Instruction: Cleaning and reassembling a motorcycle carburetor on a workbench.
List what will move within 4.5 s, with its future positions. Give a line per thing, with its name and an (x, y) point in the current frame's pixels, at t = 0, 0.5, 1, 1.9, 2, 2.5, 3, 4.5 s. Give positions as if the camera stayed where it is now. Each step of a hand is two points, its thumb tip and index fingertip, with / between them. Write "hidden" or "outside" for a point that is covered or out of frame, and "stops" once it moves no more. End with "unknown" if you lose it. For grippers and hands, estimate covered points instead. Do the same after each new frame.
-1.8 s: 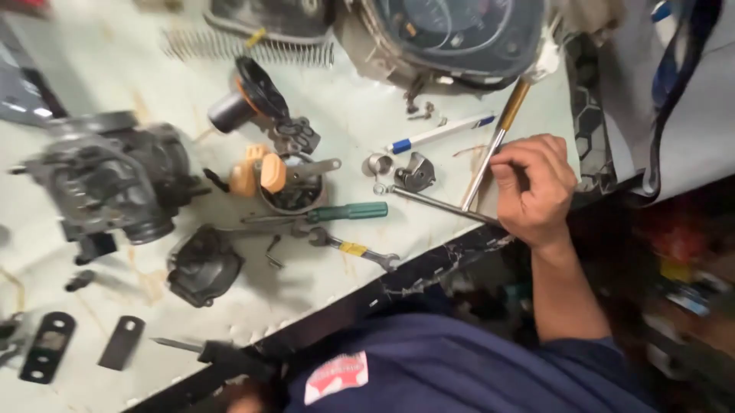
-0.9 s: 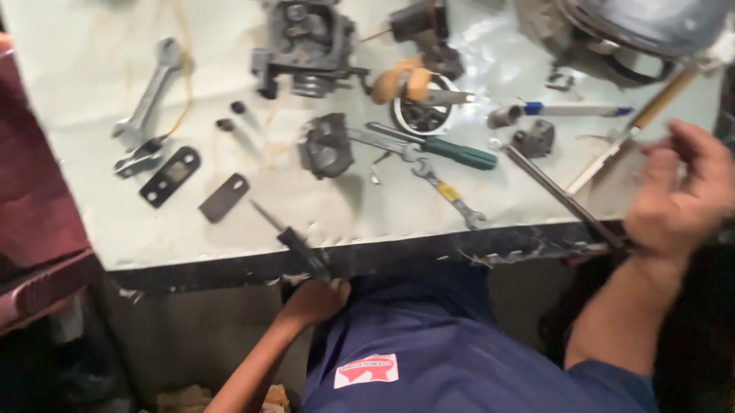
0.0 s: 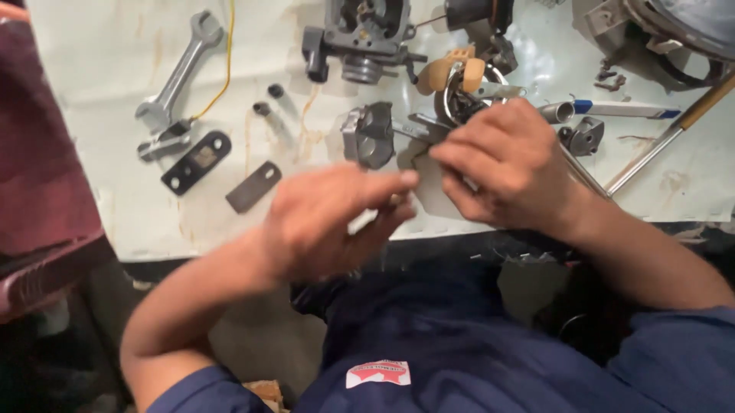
small brass jet tube: (396, 201) (409, 239) (410, 231) (421, 227) (421, 228) (420, 229) (494, 194) (423, 225)
left hand: (403, 209)/(407, 178) (416, 255)/(394, 233) (416, 254)/(402, 228) (404, 234)/(397, 223) (403, 234)/(396, 223) (401, 233)/(391, 222) (397, 228)/(393, 219) (378, 190)/(352, 122)
right hand: (445, 169)/(439, 153) (425, 220)/(431, 192) (422, 232)/(423, 210) (430, 226)/(432, 202) (430, 227)/(434, 206) (434, 221)/(437, 209) (484, 213)/(488, 195) (432, 237)/(437, 223)

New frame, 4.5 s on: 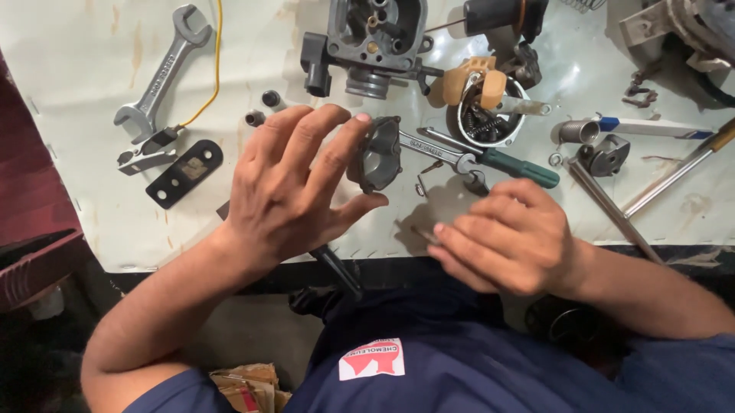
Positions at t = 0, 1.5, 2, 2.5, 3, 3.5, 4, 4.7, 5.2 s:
gray metal carburetor float bowl: (378, 153) (253, 169) (280, 205) (123, 168) (134, 245) (178, 230) (268, 240) (352, 237) (357, 239)
black metal plate with round holes: (185, 173) (185, 173) (185, 173) (185, 173) (278, 174) (396, 174) (553, 175) (465, 225) (454, 234)
small brass jet tube: (425, 234) hidden hidden hidden hidden hidden (447, 192) stops
left hand: (380, 194)/(358, 122) (330, 218)/(164, 132) (354, 246)/(188, 163) (240, 201)/outside (240, 283)/outside (262, 266)/(44, 193) (272, 310)/(263, 150) (349, 286)/(372, 185) (353, 287)/(380, 193)
right hand: (433, 247)/(441, 233) (455, 182)/(464, 176) (423, 213)/(422, 196) (252, 233)/(234, 209) (284, 204)/(262, 180) (291, 205)/(261, 163) (483, 220)/(480, 198) (448, 232)/(442, 225) (437, 240)/(431, 228)

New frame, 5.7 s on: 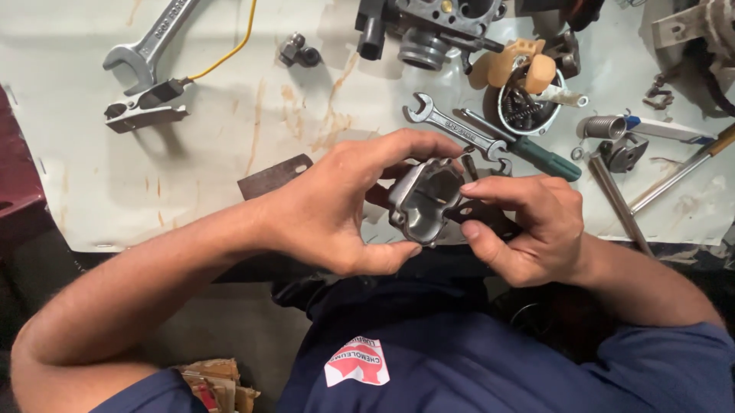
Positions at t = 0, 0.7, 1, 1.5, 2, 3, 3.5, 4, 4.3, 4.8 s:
gray metal carburetor float bowl: (426, 201) (422, 199) (422, 200) (425, 197) (429, 200) (432, 202) (435, 204) (439, 210) (440, 209) (433, 207)
black metal plate with round holes: (485, 218) (482, 221) (483, 220) (484, 225) (479, 231) (469, 234) (466, 234) (464, 239) (472, 232) (466, 231)
left hand: (409, 247)/(455, 143) (405, 247)/(455, 144) (404, 247)/(453, 144) (408, 244)/(449, 144) (415, 248)/(451, 149) (420, 242)/(454, 164) (427, 235)/(458, 162) (421, 230)/(455, 178) (429, 243)/(453, 178) (437, 222)/(432, 179)
right hand: (468, 221)/(474, 188) (464, 223)/(477, 190) (462, 223)/(475, 191) (464, 229)/(473, 199) (462, 237)/(471, 206) (452, 244)/(458, 212) (449, 242)/(458, 212) (446, 247)/(454, 220) (460, 240)/(474, 210) (451, 236)/(465, 208)

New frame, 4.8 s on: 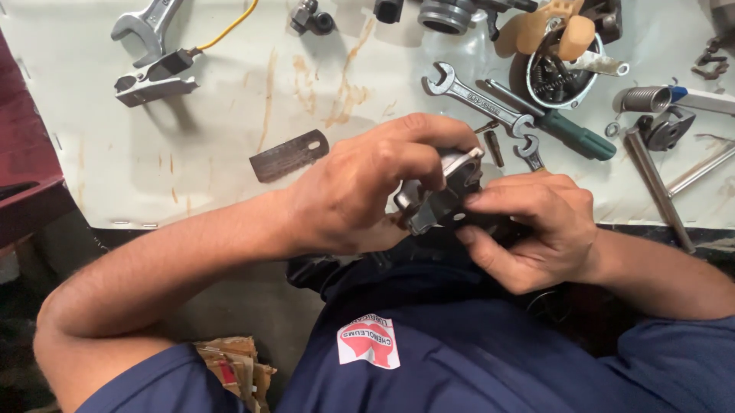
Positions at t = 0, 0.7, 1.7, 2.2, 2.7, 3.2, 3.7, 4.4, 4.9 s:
gray metal carburetor float bowl: (442, 193) (442, 197) (444, 205) (443, 203) (446, 204) (443, 196) (444, 194) (408, 151) (404, 140)
black metal plate with round holes: (482, 224) (482, 226) (494, 231) (489, 229) (488, 242) (499, 224) (484, 222) (556, 190) (556, 197)
left hand: (447, 210)/(439, 162) (450, 211)/(426, 175) (449, 226)/(422, 195) (451, 223)/(417, 194) (445, 220)/(420, 196) (435, 211)/(419, 193) (427, 195)/(420, 202) (399, 171)/(449, 127) (410, 187)/(444, 104)
right hand: (465, 226)/(479, 197) (462, 229)/(479, 202) (468, 229)/(489, 204) (464, 228)/(482, 205) (460, 240)/(477, 219) (472, 220)/(491, 199) (468, 214)/(485, 195) (536, 184)/(584, 156) (539, 199)/(586, 167)

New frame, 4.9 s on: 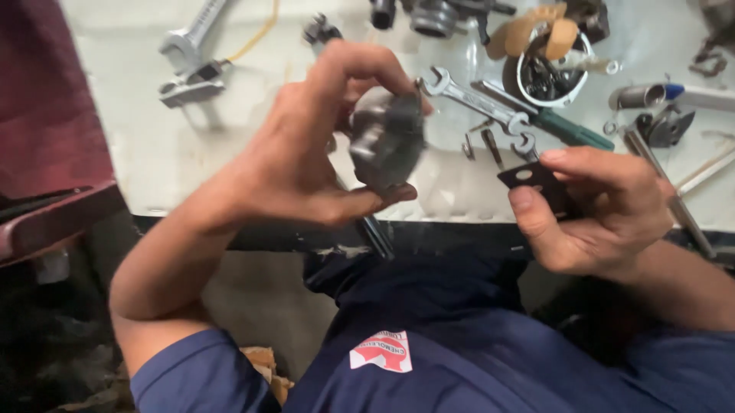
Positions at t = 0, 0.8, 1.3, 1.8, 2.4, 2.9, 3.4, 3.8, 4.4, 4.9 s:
gray metal carburetor float bowl: (387, 138) (417, 147) (423, 166) (426, 168) (430, 176) (429, 158) (424, 143) (421, 142) (422, 144) (423, 138)
black metal plate with round holes: (540, 189) (504, 205) hidden hidden hidden hidden hidden hidden hidden hidden
left hand: (398, 181)/(417, 103) (417, 209)/(447, 108) (414, 230)/(462, 130) (417, 227)/(464, 128) (419, 224)/(466, 130) (427, 212)/(467, 115) (429, 202)/(458, 100) (429, 201)/(456, 102) (430, 191)/(456, 94) (433, 196)/(452, 94)
right hand: (525, 193)/(564, 159) (474, 214)/(498, 170) (438, 241)/(434, 219) (437, 241)/(433, 217) (433, 247)/(430, 225) (431, 243)/(431, 225) stops

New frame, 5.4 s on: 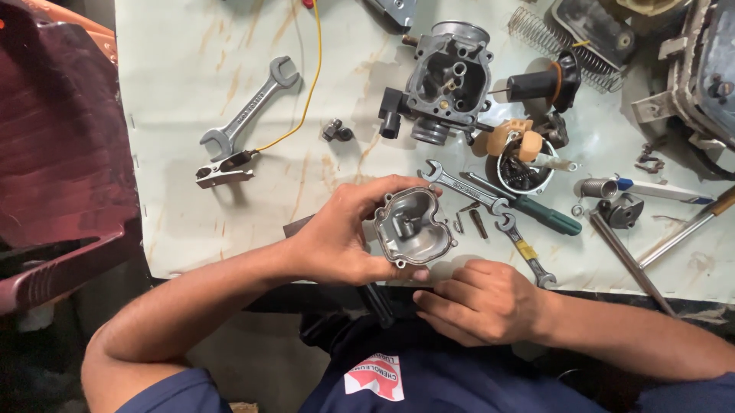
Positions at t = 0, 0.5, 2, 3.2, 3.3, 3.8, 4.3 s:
gray metal carburetor float bowl: (413, 226) (421, 243) (380, 182) (410, 194) stops
black metal plate with round holes: hidden (475, 258) (431, 251) (435, 249) (436, 248) (439, 242) (439, 242)
left hand: (421, 278)/(436, 192) (415, 271)/(433, 203) (399, 213)/(362, 122) (397, 237)/(421, 155) (397, 240)/(419, 154) (419, 263)/(415, 179) (421, 260)/(417, 230)
right hand: (425, 309)/(421, 294) (458, 270)/(473, 242) (435, 284)/(442, 278) (438, 296)/(433, 291) (441, 299)/(436, 292) (451, 316)/(443, 306) (441, 336)/(428, 328)

